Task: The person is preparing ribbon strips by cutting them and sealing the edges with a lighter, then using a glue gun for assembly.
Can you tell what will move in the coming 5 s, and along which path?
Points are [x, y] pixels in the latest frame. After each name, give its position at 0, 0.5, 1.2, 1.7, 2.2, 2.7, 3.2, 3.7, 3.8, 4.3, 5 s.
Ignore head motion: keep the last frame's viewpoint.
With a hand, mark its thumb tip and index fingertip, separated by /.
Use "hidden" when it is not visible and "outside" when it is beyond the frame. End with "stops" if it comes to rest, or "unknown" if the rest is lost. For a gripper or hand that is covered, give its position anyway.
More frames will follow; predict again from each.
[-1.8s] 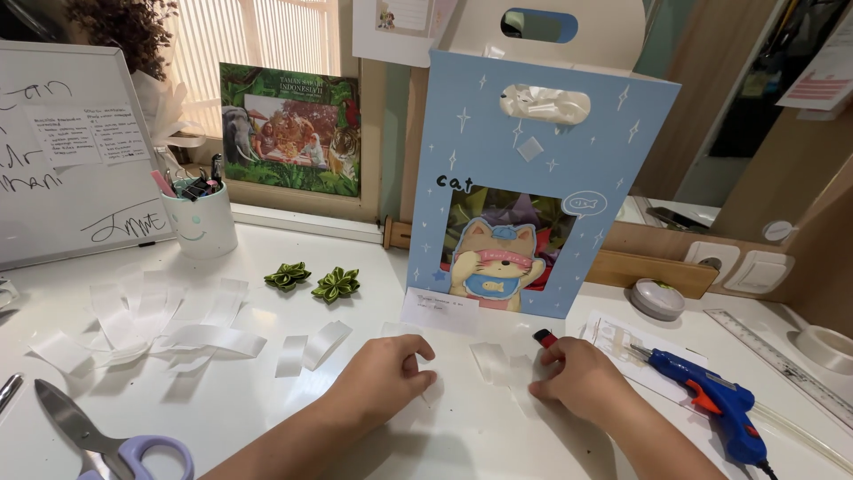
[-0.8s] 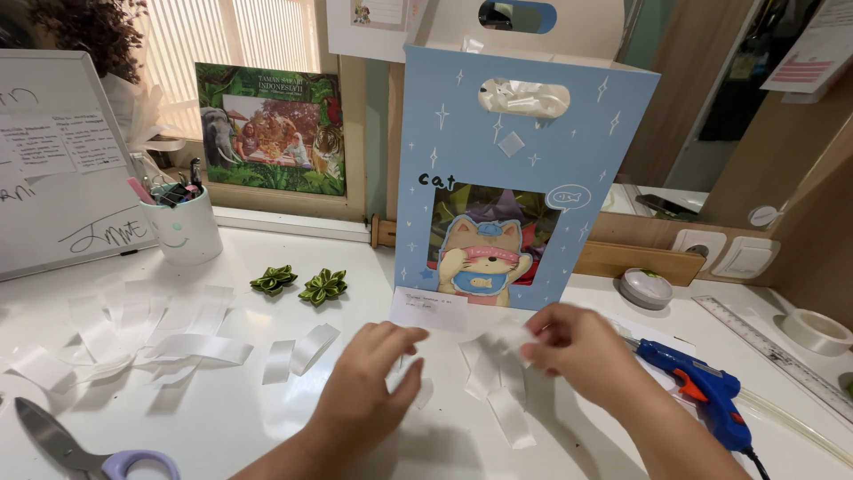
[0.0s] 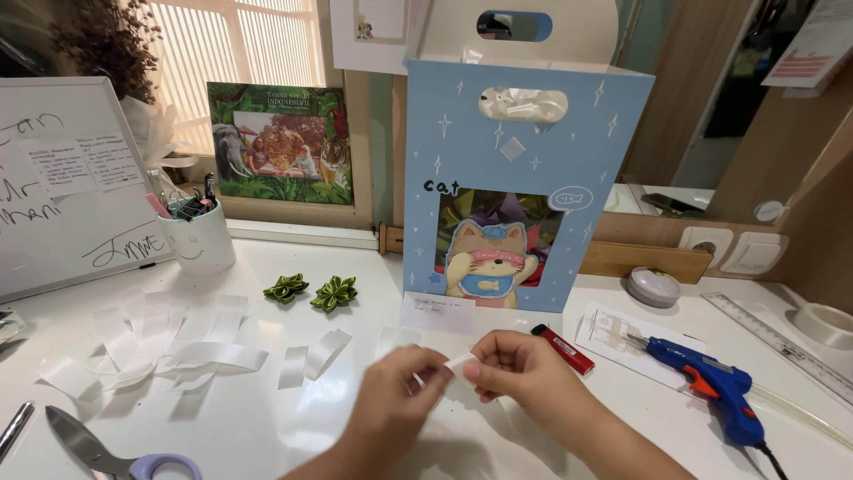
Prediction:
short white satin ribbon strip: [460, 364] [446, 363] [430, 363] [430, 363] [430, 363] [440, 364] [451, 368] [473, 359] [474, 359] [470, 375] [469, 379]
left hand: [446, 376]/[450, 377] [432, 383]/[443, 372] [421, 374]/[388, 327] [395, 360]/[401, 339] [410, 351]/[418, 336] [423, 378]/[419, 369] [459, 375]/[458, 349] [462, 371]/[455, 355] [454, 363]/[447, 368] [471, 374]/[477, 384] [470, 367]/[479, 384]
right hand: [463, 368]/[470, 373] [513, 357]/[503, 348] [492, 411]/[465, 391] [494, 384]/[475, 365] [460, 394]/[439, 367] [486, 378]/[458, 365] [481, 360]/[475, 314] [487, 356]/[482, 336] [487, 359]/[482, 337] [475, 366]/[472, 351] [470, 367]/[471, 370]

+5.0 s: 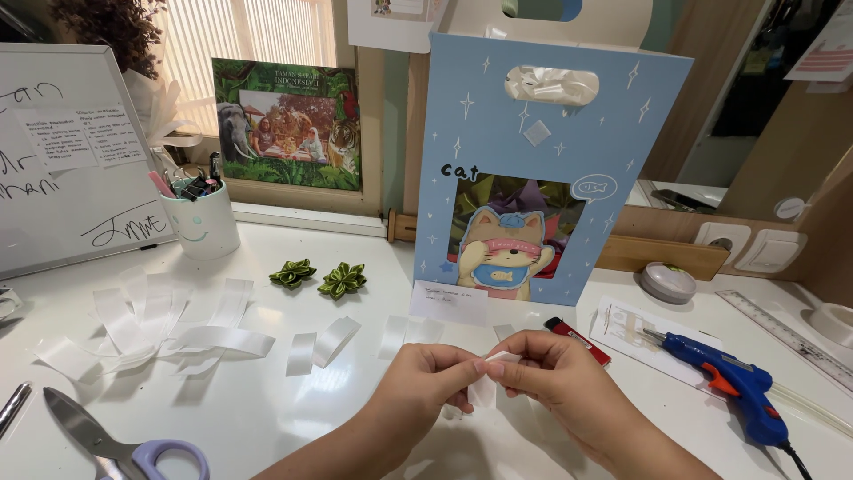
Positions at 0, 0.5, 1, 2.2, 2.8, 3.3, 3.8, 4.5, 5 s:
short white satin ribbon strip: [488, 376] [482, 383] [480, 385] [474, 371] [476, 363] [478, 365] [475, 368] [481, 368] [495, 351]
left hand: [489, 363]/[496, 381] [486, 363]/[497, 381] [477, 367]/[484, 383] [466, 352]/[475, 368] [476, 368]/[474, 362] [476, 368]/[478, 358] [471, 360]/[470, 360] [474, 370]/[471, 370] [462, 364]/[472, 365]
right hand: [487, 364]/[487, 366] [489, 360]/[495, 370] [488, 361]/[491, 371] [500, 386]/[465, 359] [486, 363]/[478, 355] [473, 385]/[471, 348] [489, 356]/[478, 350] [490, 344]/[492, 352] [483, 351]/[485, 369]

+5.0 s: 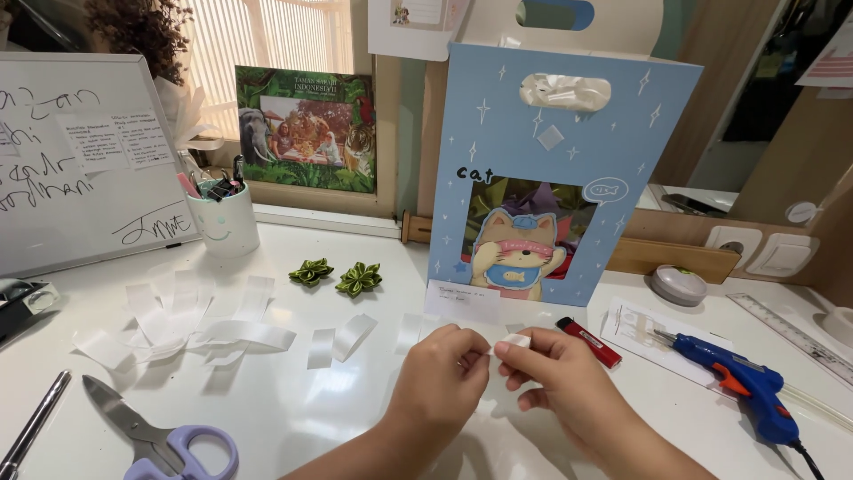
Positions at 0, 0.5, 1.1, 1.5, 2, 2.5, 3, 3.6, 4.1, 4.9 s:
short white satin ribbon strip: [509, 345] [500, 367] [499, 369] [492, 371] [491, 376] [494, 371] [493, 374] [488, 382] [492, 384] [480, 373]
left hand: [477, 359]/[486, 360] [494, 358]/[493, 362] [500, 350]/[502, 363] [494, 356]/[497, 368] [492, 361]/[494, 369] [492, 372]/[493, 366] [495, 370]/[494, 367] [491, 365]/[490, 380] [494, 367]/[491, 379] [473, 359]/[483, 368]
right hand: [497, 347]/[499, 364] [499, 353]/[523, 368] [500, 362]/[531, 372] [494, 371]/[526, 375] [498, 349]/[519, 375] [500, 360]/[519, 369] [499, 365]/[524, 374] [493, 365]/[515, 370] [496, 362]/[497, 373] [493, 371]/[480, 362]

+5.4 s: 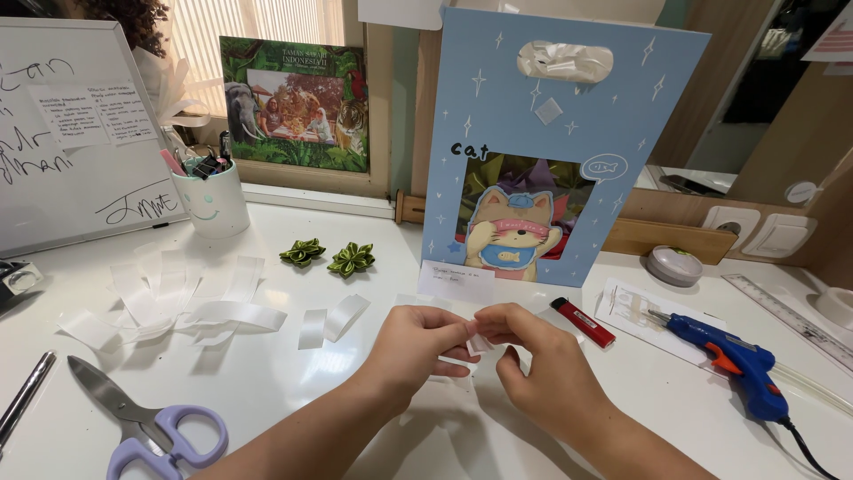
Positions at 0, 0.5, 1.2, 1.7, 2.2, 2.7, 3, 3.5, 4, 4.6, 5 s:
short white satin ribbon strip: [478, 343] [485, 352] [488, 361] [490, 366] [491, 360] [507, 337] [507, 336] [504, 332] stops
left hand: [477, 321]/[479, 339] [474, 342]/[484, 350] [472, 355]/[478, 332] [477, 359]/[486, 336] [493, 369]/[486, 365] [488, 330]/[497, 330] [480, 320]/[492, 300] [501, 335]/[497, 345] [487, 339]/[486, 342] [501, 331]/[498, 347] [491, 331]/[492, 339]
right hand: [515, 359]/[479, 323] [488, 343]/[482, 339] [486, 356]/[485, 345] [487, 356]/[491, 364] [487, 350]/[493, 364] [526, 322]/[511, 347] [512, 349]/[521, 361] [502, 336]/[504, 355] [493, 337]/[488, 345] [503, 331]/[503, 330] [502, 333]/[503, 333]

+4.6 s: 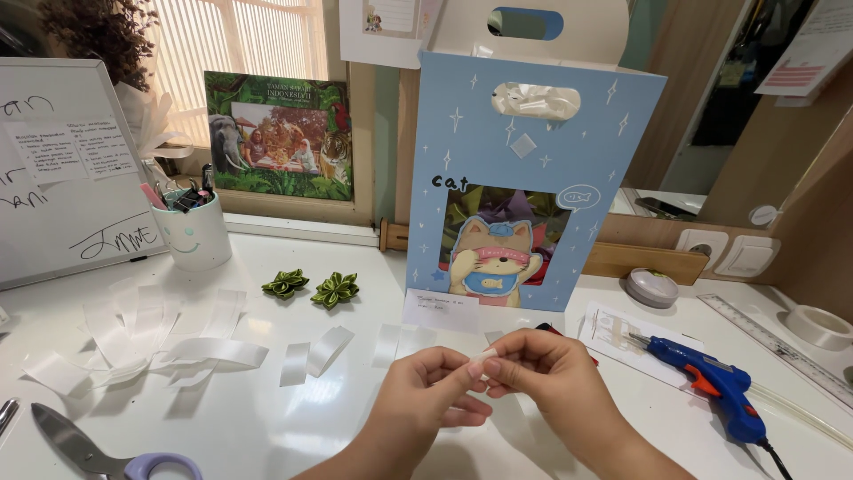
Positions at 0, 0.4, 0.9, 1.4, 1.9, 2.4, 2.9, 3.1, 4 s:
right hand: [486, 362]/[485, 360] [484, 363]/[486, 363] [489, 359]/[484, 370] [488, 362]/[484, 367] [492, 356]/[485, 373] [493, 357]/[484, 372] [492, 358]/[483, 375] stops

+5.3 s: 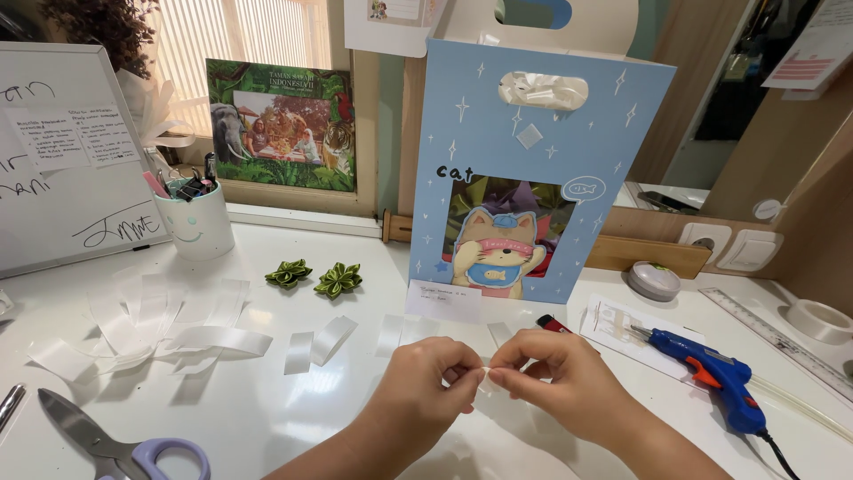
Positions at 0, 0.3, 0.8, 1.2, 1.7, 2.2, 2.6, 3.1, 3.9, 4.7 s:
short white satin ribbon strip: [485, 376] [475, 356] [473, 362] [476, 361] [477, 355] [478, 350] [474, 350] [477, 357] stops
left hand: [477, 374]/[479, 392] [479, 347]/[475, 359] [475, 346]/[476, 359] [480, 347]/[476, 359] [485, 352]/[476, 369] [482, 355]/[480, 371] [486, 358]/[465, 357] [477, 351]/[478, 356] [480, 350]/[481, 357] [468, 342]/[472, 354]
right hand: [492, 373]/[487, 382] [480, 354]/[479, 364] [483, 355]/[481, 363] [486, 354]/[485, 366] [489, 351]/[487, 360] [489, 348]/[486, 359] [487, 353]/[484, 361] [481, 356]/[480, 364] [484, 355]/[482, 369] [485, 362]/[483, 363]

